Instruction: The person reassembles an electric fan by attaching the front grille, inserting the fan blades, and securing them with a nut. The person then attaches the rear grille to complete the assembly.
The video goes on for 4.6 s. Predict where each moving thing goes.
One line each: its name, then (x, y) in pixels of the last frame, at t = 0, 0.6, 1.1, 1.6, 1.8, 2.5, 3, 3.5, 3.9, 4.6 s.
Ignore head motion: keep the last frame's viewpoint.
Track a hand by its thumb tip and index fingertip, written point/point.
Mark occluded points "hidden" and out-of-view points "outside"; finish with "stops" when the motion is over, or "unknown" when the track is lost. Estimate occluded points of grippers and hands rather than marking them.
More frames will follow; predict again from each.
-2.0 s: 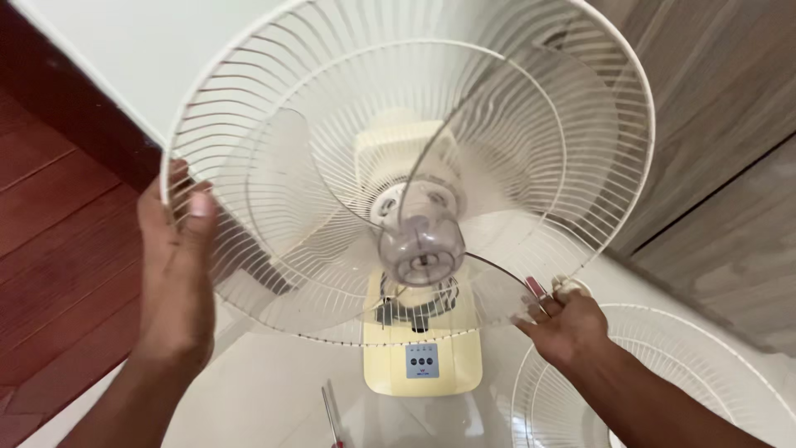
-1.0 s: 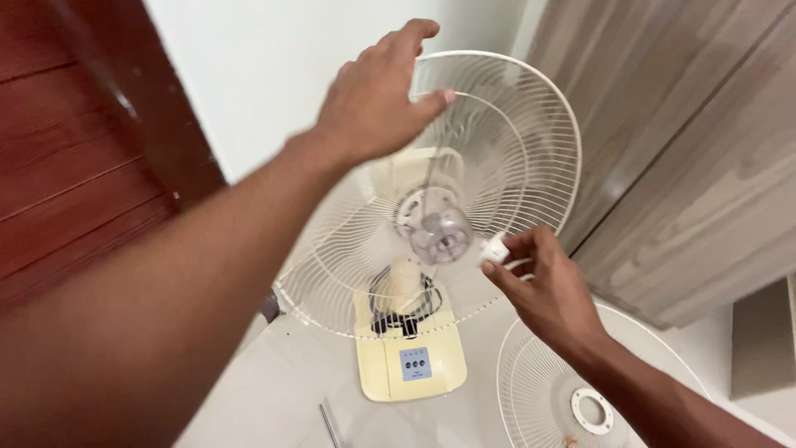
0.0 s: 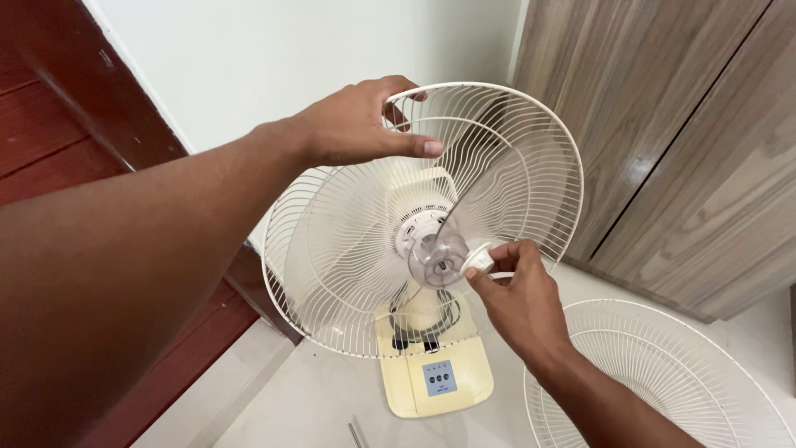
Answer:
white plastic blade nut: (478, 261) (450, 273) stops
left hand: (442, 157)/(416, 98) (426, 158)/(416, 100) (426, 157)/(413, 102) stops
right hand: (469, 271)/(498, 260) (442, 278)/(469, 276) (456, 270)/(448, 291) (458, 271)/(445, 288) (447, 278)/(448, 289) (470, 274)/(451, 294) (461, 275)/(445, 297) (449, 283)/(458, 294) (469, 275)/(445, 299) (467, 275)/(450, 296)

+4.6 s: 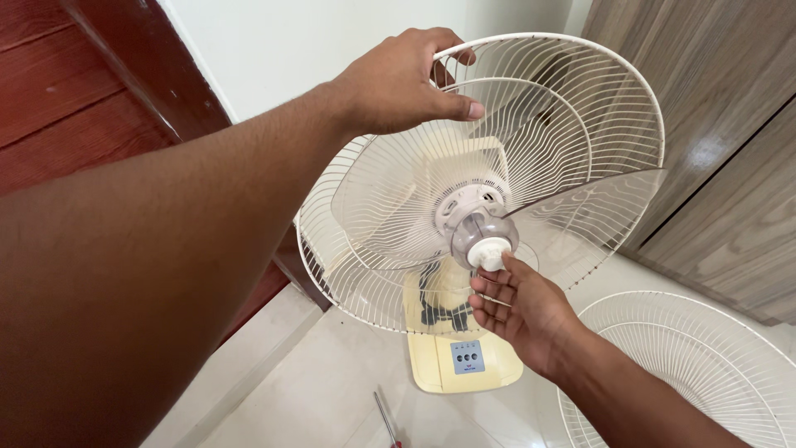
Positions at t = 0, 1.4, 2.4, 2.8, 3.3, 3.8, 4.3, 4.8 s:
right hand: (507, 256)/(487, 276) (478, 262)/(507, 257) (497, 252)/(505, 259) (485, 256)/(503, 253) (496, 253)/(500, 260) (481, 260)/(501, 253) (484, 278)/(482, 269) (514, 257)/(485, 273)

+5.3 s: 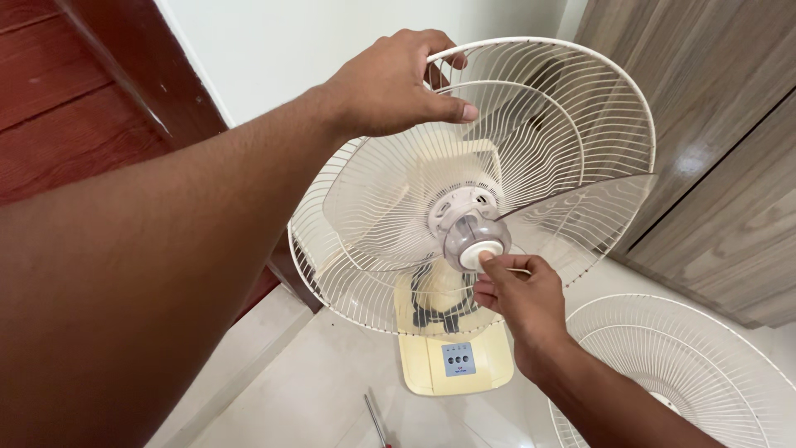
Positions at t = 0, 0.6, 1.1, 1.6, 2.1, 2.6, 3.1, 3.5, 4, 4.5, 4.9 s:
left hand: (471, 120)/(453, 68) (473, 119)/(455, 64) (474, 119)/(454, 64) (474, 120)/(454, 66) (474, 121)/(454, 65) (475, 122)/(453, 66) (473, 120)/(454, 65) (478, 115)/(452, 68) (439, 108)/(454, 66) (487, 103)/(458, 75) (457, 96)/(462, 71)
right hand: (486, 254)/(495, 264) (497, 256)/(467, 279) (489, 251)/(480, 277) (495, 256)/(475, 279) (501, 252)/(480, 279) (484, 256)/(483, 277) (495, 253)/(470, 279) (479, 257)/(480, 279) (472, 261)/(484, 278) stops

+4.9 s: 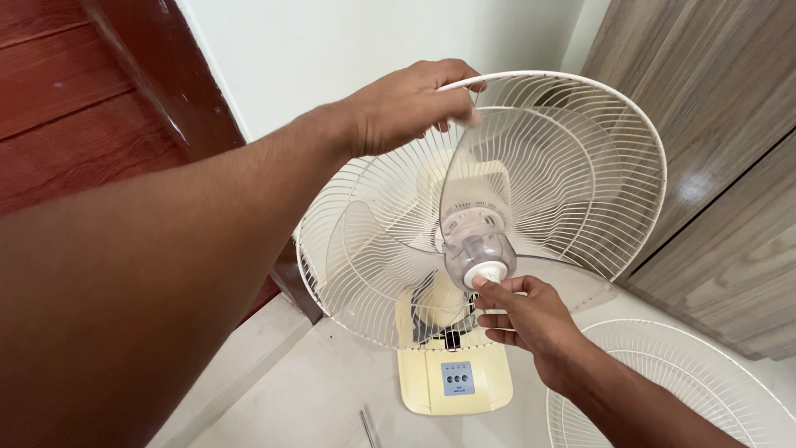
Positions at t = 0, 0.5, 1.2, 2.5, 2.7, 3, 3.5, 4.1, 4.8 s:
left hand: (469, 119)/(474, 94) (499, 145)/(490, 86) (478, 139)/(506, 88) (471, 133)/(496, 83) (492, 138)/(494, 83) (491, 141)/(494, 86) (482, 139)/(492, 87) (496, 143)/(490, 90) (488, 146)/(489, 91)
right hand: (476, 280)/(490, 296) (474, 281)/(492, 296) (474, 291)/(495, 299) (492, 277)/(478, 301) (497, 277)/(481, 301) (481, 281)/(492, 295) (496, 275)/(513, 266) (484, 285)/(504, 287) (481, 287)/(493, 301)

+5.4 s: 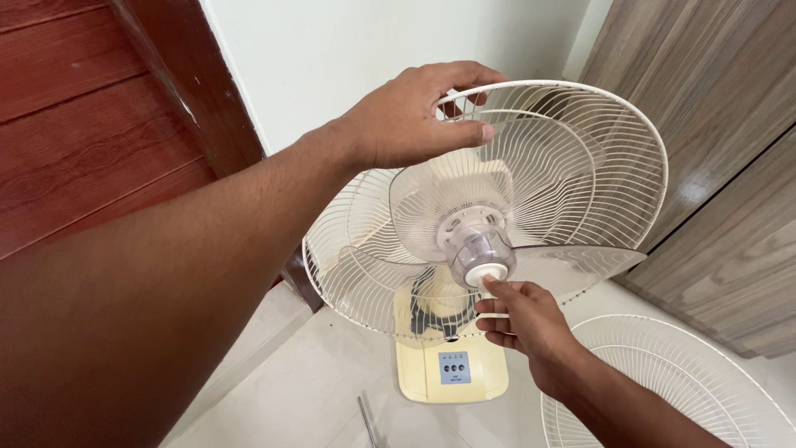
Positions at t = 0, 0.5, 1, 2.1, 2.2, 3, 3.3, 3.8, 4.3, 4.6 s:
left hand: (488, 139)/(500, 82) (460, 132)/(500, 84) (471, 136)/(502, 84) (448, 134)/(498, 81) (442, 142)/(496, 83) (495, 131)/(500, 75) (486, 129)/(501, 81) (458, 130)/(502, 83) (484, 130)/(501, 85) (492, 130)/(504, 86)
right hand: (489, 279)/(490, 295) (491, 277)/(492, 297) (496, 275)/(497, 294) (498, 279)/(486, 297) (499, 278)/(485, 297) (495, 277)/(489, 297) (493, 281)/(490, 296) (496, 280)/(486, 299) (488, 279)/(489, 297) (499, 278)/(474, 305)

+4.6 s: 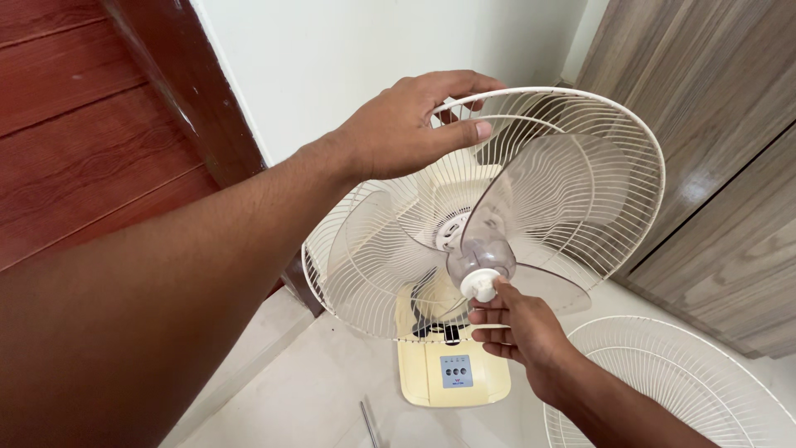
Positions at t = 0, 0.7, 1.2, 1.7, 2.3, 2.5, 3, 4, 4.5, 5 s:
left hand: (485, 135)/(497, 91) (498, 134)/(494, 94) (498, 142)/(493, 94) (485, 148)/(496, 88) (490, 140)/(490, 90) (451, 155)/(498, 85) (493, 131)/(498, 88) (484, 147)/(499, 87) (470, 147)/(498, 89) (466, 143)/(498, 90)
right hand: (498, 282)/(474, 309) (491, 287)/(489, 300) (496, 283)/(480, 296) (494, 279)/(485, 295) (507, 282)/(472, 293) (508, 283)/(471, 294) (502, 280)/(475, 291) (505, 284)/(472, 295) (491, 275)/(478, 293) (502, 283)/(481, 296)

